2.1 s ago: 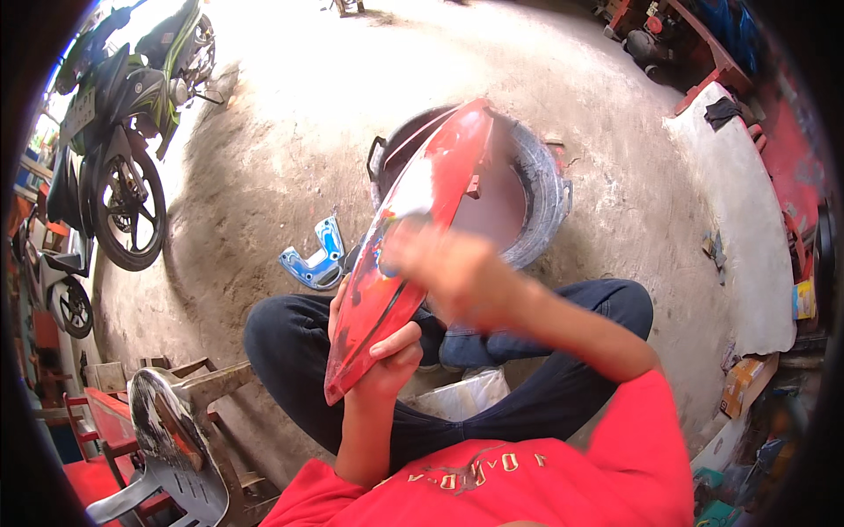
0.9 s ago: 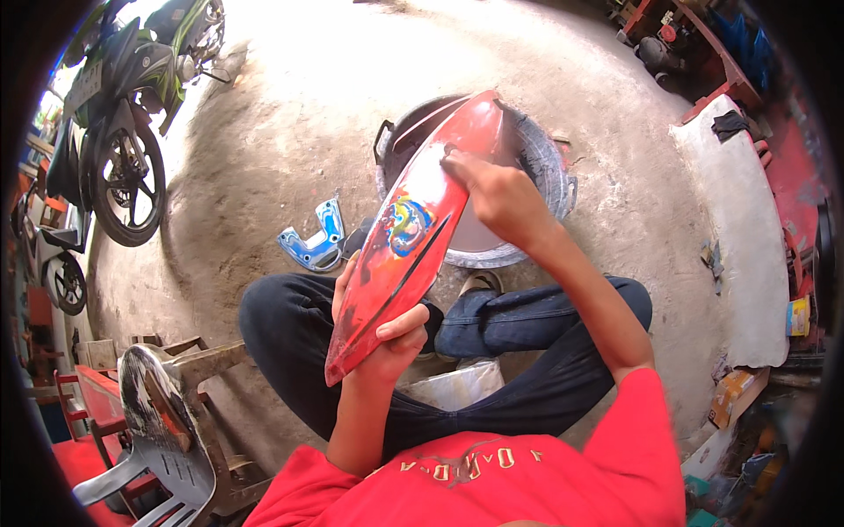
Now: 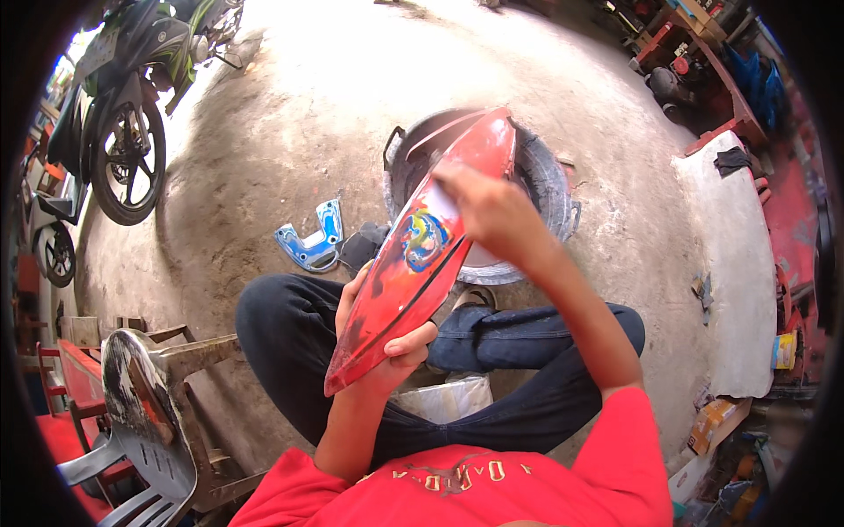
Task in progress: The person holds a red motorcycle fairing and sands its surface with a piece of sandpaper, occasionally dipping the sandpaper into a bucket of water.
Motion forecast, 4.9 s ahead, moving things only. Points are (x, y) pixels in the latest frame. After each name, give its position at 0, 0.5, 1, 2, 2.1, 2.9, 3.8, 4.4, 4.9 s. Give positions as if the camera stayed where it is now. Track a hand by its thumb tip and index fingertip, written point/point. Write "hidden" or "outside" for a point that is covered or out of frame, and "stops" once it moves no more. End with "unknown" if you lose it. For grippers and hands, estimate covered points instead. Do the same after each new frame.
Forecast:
dark piece of sandpaper: (442, 177) (424, 215) (463, 173) (457, 206) (416, 263) (452, 183) (407, 260) (410, 268) (473, 181)
left hand: (363, 267)/(408, 259) (354, 267)/(396, 255) (357, 269)/(399, 256) (343, 272)/(392, 264) (343, 270)/(391, 261) (350, 271)/(400, 262) (347, 269)/(396, 263) (345, 269)/(393, 260) (341, 273)/(386, 264)
right hand: (454, 197)/(439, 172) (441, 239)/(420, 213) (475, 220)/(455, 191) (463, 255)/(454, 225) (454, 272)/(438, 242) (465, 231)/(447, 203) (444, 268)/(419, 245) (443, 283)/(419, 260) (466, 239)/(449, 211)

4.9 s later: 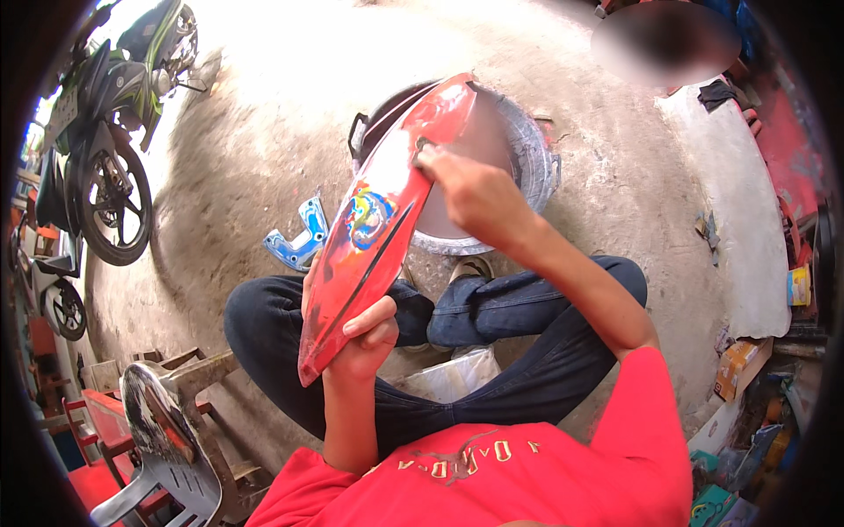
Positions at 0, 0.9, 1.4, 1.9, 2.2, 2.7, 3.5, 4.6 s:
dark piece of sandpaper: (423, 152) (389, 208) (393, 205) (389, 208) (383, 222) (394, 199) (387, 203) (440, 134)
left hand: (311, 268)/(349, 251) (311, 266)/(345, 249) (315, 265)/(348, 246) (310, 258)/(356, 234) (311, 259)/(349, 232) (315, 258)/(358, 236) (307, 263)/(346, 239) (313, 261)/(356, 238)
right hand: (427, 211)/(405, 186) (422, 234)/(397, 209) (421, 244)/(395, 218) (419, 241)/(393, 214) (414, 249)/(388, 220) (417, 250)/(382, 230) (422, 225)/(399, 198) (467, 147)/(457, 136)

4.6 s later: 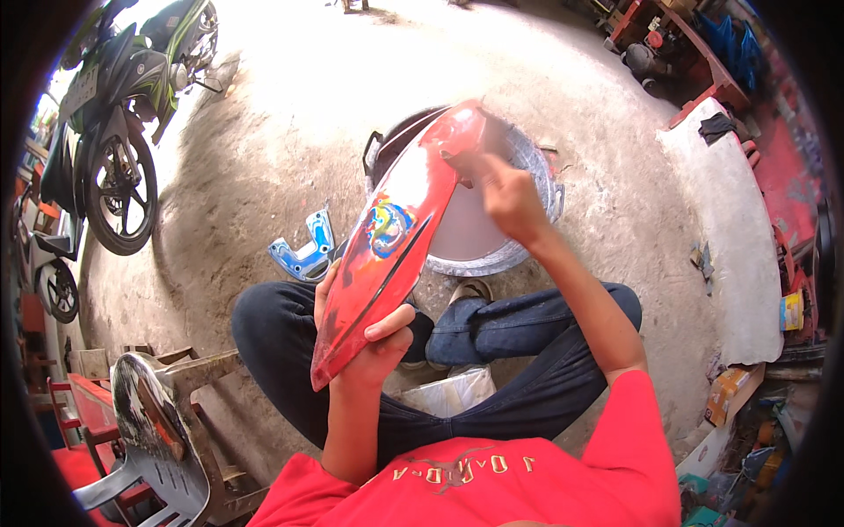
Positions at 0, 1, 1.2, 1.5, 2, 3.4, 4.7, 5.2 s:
dark piece of sandpaper: (456, 158) (449, 243) (459, 228) (509, 175) (453, 174) (410, 229) (481, 187) (441, 197)
right hand: (481, 172)/(471, 161) (445, 238)/(449, 239) (450, 214)/(453, 219) (503, 169)/(509, 160) (453, 180)/(448, 164) (439, 237)/(415, 213) (480, 175)/(471, 157) (453, 205)/(442, 183)

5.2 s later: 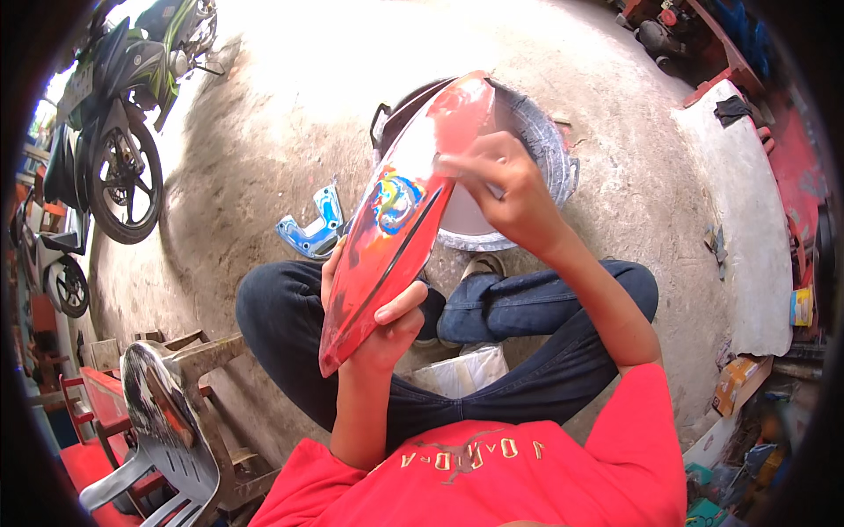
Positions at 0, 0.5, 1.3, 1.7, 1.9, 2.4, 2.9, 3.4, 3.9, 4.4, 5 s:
dark piece of sandpaper: (451, 169) (431, 196) (408, 241) (434, 172) (410, 222) (411, 229) (433, 172) (432, 167) (398, 236) (423, 189) (411, 217)
right hand: (464, 178)/(453, 154) (457, 214)/(427, 190) (435, 234)/(410, 212) (458, 193)/(433, 170) (446, 218)/(425, 193) (444, 214)/(424, 193) (447, 201)/(427, 175) (452, 195)/(433, 172) (439, 220)/(414, 202) (449, 210)/(426, 189) (445, 218)/(423, 198)

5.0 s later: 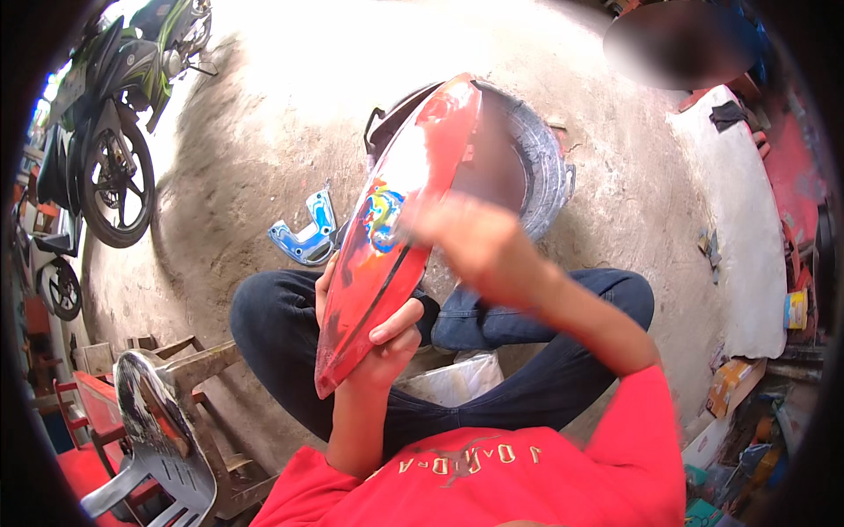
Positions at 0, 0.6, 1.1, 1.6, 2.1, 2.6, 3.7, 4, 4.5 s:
dark piece of sandpaper: (407, 229) (395, 256) (430, 178) (419, 192) (387, 267) (413, 205) (427, 184) (427, 181) (386, 275)
right hand: (442, 230)/(420, 209) (437, 236)/(413, 217) (441, 214)/(422, 189) (439, 210)/(422, 188) (425, 252)/(398, 229) (439, 223)/(415, 201) (447, 218)/(430, 191) (441, 219)/(421, 196) (426, 254)/(400, 236)

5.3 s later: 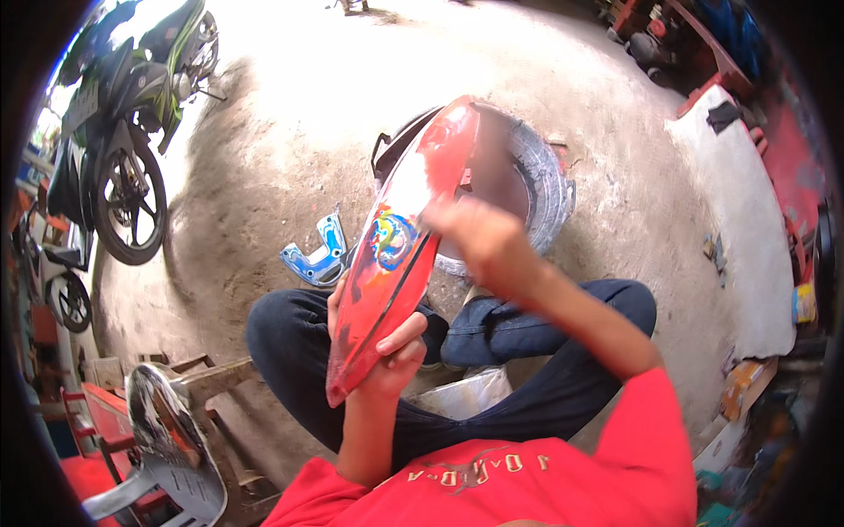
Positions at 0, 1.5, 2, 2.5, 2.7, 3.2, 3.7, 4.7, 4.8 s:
dark piece of sandpaper: (429, 220) (433, 196) (435, 200) (424, 207) (429, 194) (385, 272) (432, 187) (391, 270) (429, 193)
right hand: (447, 243)/(430, 225) (455, 209)/(435, 188) (447, 214)/(439, 191) (445, 226)/(423, 205) (443, 215)/(425, 193) (421, 272)/(400, 230) (441, 224)/(432, 190) (424, 275)/(406, 239) (432, 242)/(422, 208)

